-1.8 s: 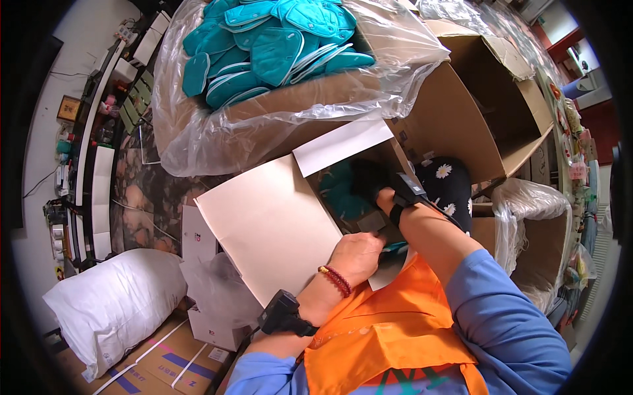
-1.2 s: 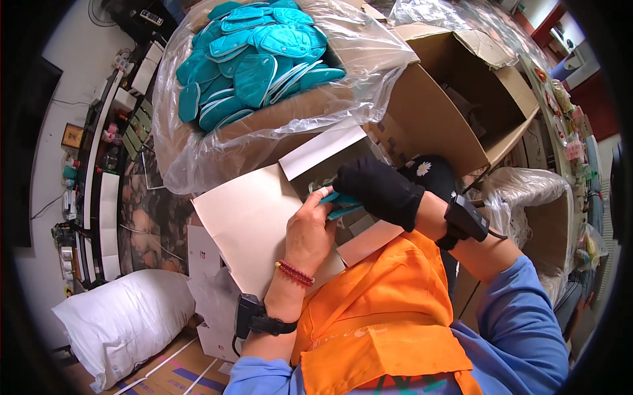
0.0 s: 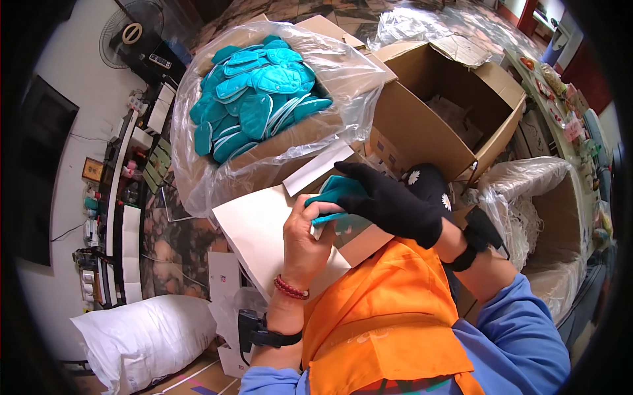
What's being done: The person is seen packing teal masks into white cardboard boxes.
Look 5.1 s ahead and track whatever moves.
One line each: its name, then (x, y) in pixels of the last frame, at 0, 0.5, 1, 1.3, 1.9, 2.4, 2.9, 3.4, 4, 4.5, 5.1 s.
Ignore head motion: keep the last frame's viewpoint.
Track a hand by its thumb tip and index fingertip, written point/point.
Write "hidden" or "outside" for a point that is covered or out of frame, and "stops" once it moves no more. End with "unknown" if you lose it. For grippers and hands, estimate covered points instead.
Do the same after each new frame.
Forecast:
bunch of teal masks: (334, 197) (341, 210) (352, 219) (371, 201) (427, 164) (389, 244) (414, 223) (432, 223) (521, 148) (427, 172) (397, 185)
bunch of white elastic straps: hidden hidden hidden (345, 227) (364, 195) (398, 229) (441, 276) (449, 285) (521, 198) (440, 198) (412, 191)
left hand: (334, 218)/(336, 211) (327, 216)/(313, 175) (344, 219)/(328, 182) (348, 230)/(344, 212) (316, 227)/(322, 231) (357, 244)/(358, 240) (387, 262)/(389, 265) (399, 270)/(401, 263) (263, 314)/(269, 324) (250, 262)/(249, 258) (209, 221)/(222, 226)
right hand: (345, 199)/(342, 174) (349, 219)/(350, 189) (355, 225)/(355, 208) (371, 196)/(375, 191) (436, 159)/(422, 151) (384, 257)/(362, 230) (413, 205)/(396, 208) (427, 254)/(407, 207) (491, 174)/(490, 156) (420, 193)/(426, 169) (410, 190)/(413, 183)

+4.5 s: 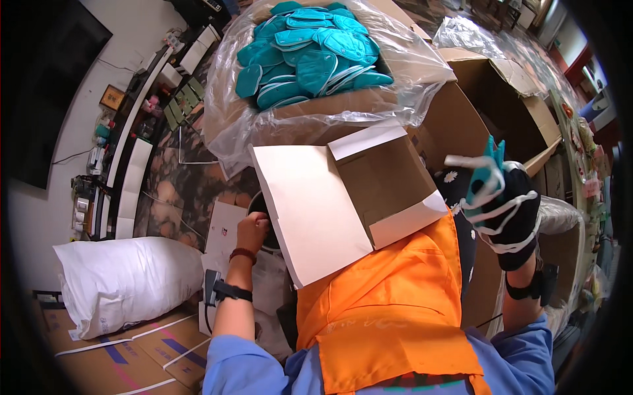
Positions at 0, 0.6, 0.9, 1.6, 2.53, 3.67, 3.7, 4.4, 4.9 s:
bunch of teal masks: (489, 170) (443, 178) (472, 253) (534, 132) (423, 257) (467, 281) (466, 279) (458, 210) (449, 194)
bunch of white elastic straps: (494, 197) (455, 187) (460, 187) (474, 188) hidden (418, 267) (421, 263) (410, 229) (415, 188)
left hand: (263, 220)/(262, 215) (246, 162)/(256, 171) (384, 170)/(388, 170) (438, 232)/(440, 242) (407, 259)/(417, 237) (276, 245)/(271, 262) (261, 233)/(259, 256) (233, 200)/(234, 203) (425, 213)/(426, 212)
right hand: (477, 188)/(488, 167) (454, 186)/(458, 180) (453, 247)/(456, 232) (540, 117)/(529, 113) (427, 251)/(414, 236) (469, 280)/(470, 274) (466, 281)/(467, 271) (469, 206)/(462, 200) (466, 175)/(450, 180)

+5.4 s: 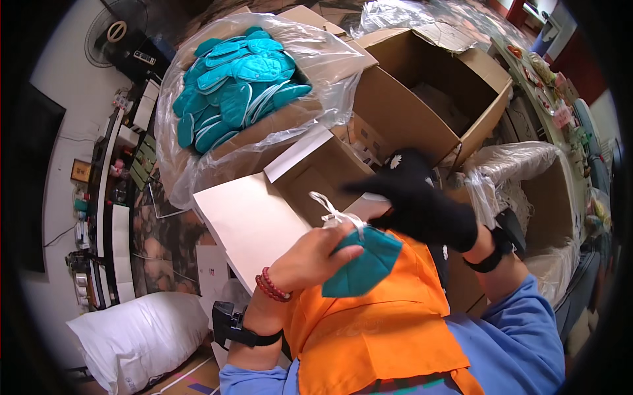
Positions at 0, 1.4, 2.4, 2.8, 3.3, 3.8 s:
bunch of teal masks: (362, 263) (356, 253) (307, 215) (330, 230) (276, 212) (281, 233)
bunch of white elastic straps: (334, 212) (372, 259) (388, 212) (342, 185) (338, 268) (319, 198)
left hand: (359, 251)/(359, 228) (342, 217)/(345, 219) (289, 160)/(301, 189) (330, 176)/(322, 199) (253, 157)/(267, 182) (253, 166)/(281, 205)
right hand: (377, 224)/(359, 188) (391, 270)/(394, 267) (403, 202)/(400, 197) (346, 198)/(340, 193) (353, 277)/(332, 277) (310, 215)/(312, 199)

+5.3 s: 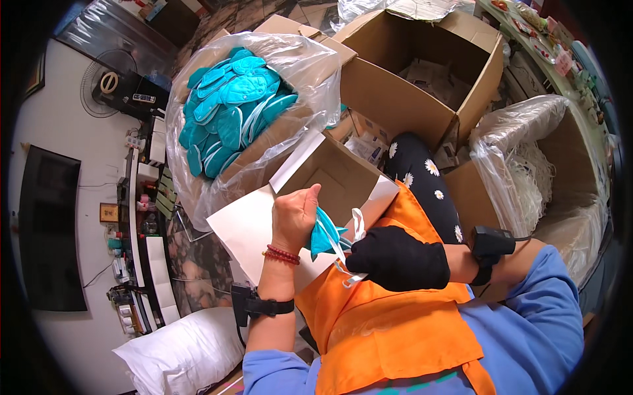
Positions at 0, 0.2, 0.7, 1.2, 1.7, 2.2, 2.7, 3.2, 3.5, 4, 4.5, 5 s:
bunch of teal masks: (325, 235) (297, 224) (329, 247) (339, 227) (276, 222) (265, 169) (208, 76) hidden hidden hidden hidden hidden
white cardboard mask box: (315, 197) (315, 197) (315, 197) (315, 197) (315, 197) (315, 197) (315, 197) (315, 197) (304, 209) (344, 100) (410, 152) (380, 157)
bunch of white elastic straps: (350, 252) (340, 274) (341, 207) (367, 180) (454, 152) hidden hidden hidden hidden hidden hidden hidden
left hand: (316, 186)/(313, 202) (278, 181)/(282, 199) (320, 192)/(326, 219) (318, 174)/(327, 201) (239, 184)/(267, 205) (241, 171)/(258, 165) (193, 110)/(201, 109) (180, 226)/(189, 219) (261, 253)/(276, 236) (263, 241)/(247, 224) (360, 218)/(344, 194) (354, 205)/(327, 186)
right hand: (361, 273)/(355, 271) (364, 295)/(354, 296) (346, 225)/(347, 204) (357, 193)/(349, 196) (446, 154)/(444, 152) (540, 191)/(541, 186) (498, 218)/(498, 213) (382, 170)/(381, 146) (328, 267)/(309, 229) (414, 117)/(423, 93) (459, 129)/(453, 116) (453, 224)/(438, 133)

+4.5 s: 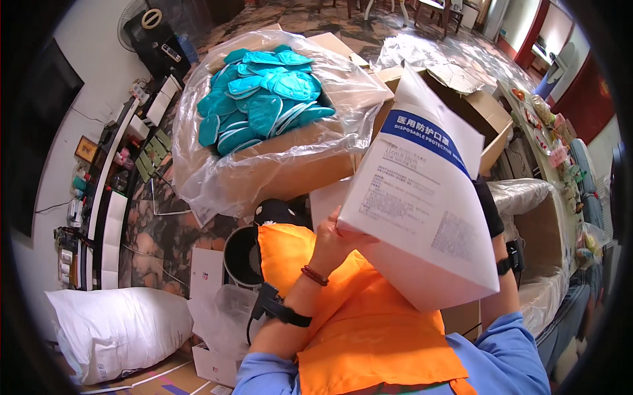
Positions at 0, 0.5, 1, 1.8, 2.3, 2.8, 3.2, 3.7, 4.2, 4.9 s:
white cardboard mask box: (420, 193) (408, 183) (410, 186) (420, 174) (429, 173) (432, 163) (167, 192) (143, 283) (144, 225) (144, 225)
left hand: (369, 235)/(360, 210) (369, 220)/(345, 199) (381, 220)/(353, 201) (354, 204)/(333, 194) (387, 194)/(393, 172) (419, 223)/(437, 187) (304, 258)/(299, 246) (166, 286)/(170, 286) (185, 231)/(196, 228) (287, 353)/(283, 354)
right hand: (464, 185)/(460, 174) (460, 247)/(463, 177) (449, 222)/(447, 196) (435, 213)/(459, 178) (421, 210)/(430, 179) (490, 227)/(481, 205) (222, 166)/(221, 159) (272, 248)/(267, 254) (373, 234)/(372, 239) (350, 241)/(348, 245)

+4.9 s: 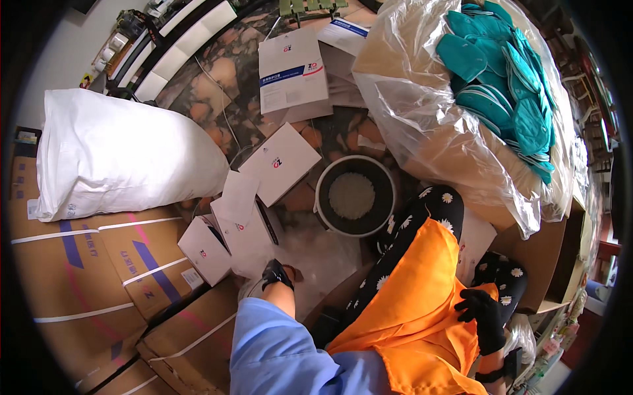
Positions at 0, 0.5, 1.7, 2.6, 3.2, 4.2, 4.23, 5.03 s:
white cardboard mask box: (279, 163) (279, 163) (300, 185) (289, 129) (516, 334) (507, 269) (508, 268) (515, 284)
left hand: (297, 278)/(292, 274) (299, 214)/(295, 208) (293, 221)/(291, 221) (199, 117)/(214, 95) (564, 287)/(570, 289) (497, 275)/(506, 275) (496, 274)/(504, 273) (532, 288)/(535, 278)
right hand: (472, 299)/(465, 295) (495, 293)/(489, 287) (491, 296)/(486, 293) (495, 301)/(494, 285) (525, 311)/(520, 294) (494, 286)/(491, 284) (495, 286)/(494, 283) (507, 278)/(510, 270)

